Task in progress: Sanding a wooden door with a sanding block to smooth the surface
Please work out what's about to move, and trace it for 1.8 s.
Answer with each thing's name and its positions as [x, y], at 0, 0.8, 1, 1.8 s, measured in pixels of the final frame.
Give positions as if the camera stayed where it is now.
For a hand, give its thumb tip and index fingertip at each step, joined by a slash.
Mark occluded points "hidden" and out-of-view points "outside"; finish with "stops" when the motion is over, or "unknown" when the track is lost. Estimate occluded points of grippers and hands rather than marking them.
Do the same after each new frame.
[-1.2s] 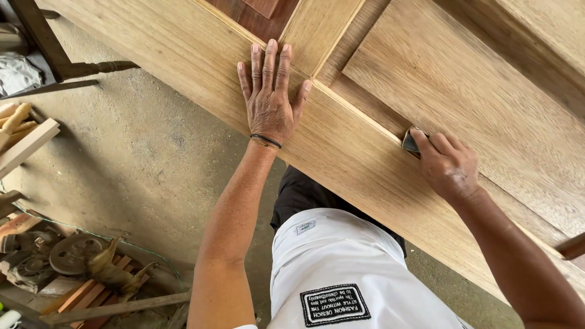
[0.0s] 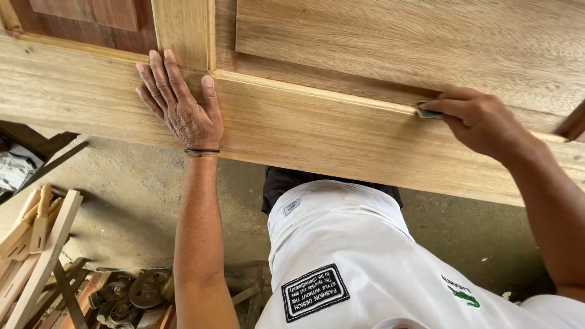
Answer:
small dark sanding block: [428, 111] [493, 126] [480, 122] [526, 151]
left hand: [206, 79]/[167, 55] [213, 77]/[172, 52] [245, 78]/[215, 49] [129, 101]/[81, 96]
right hand: [433, 111]/[416, 105] [516, 123]/[500, 115] [497, 123]/[481, 112] [520, 173]/[529, 160]

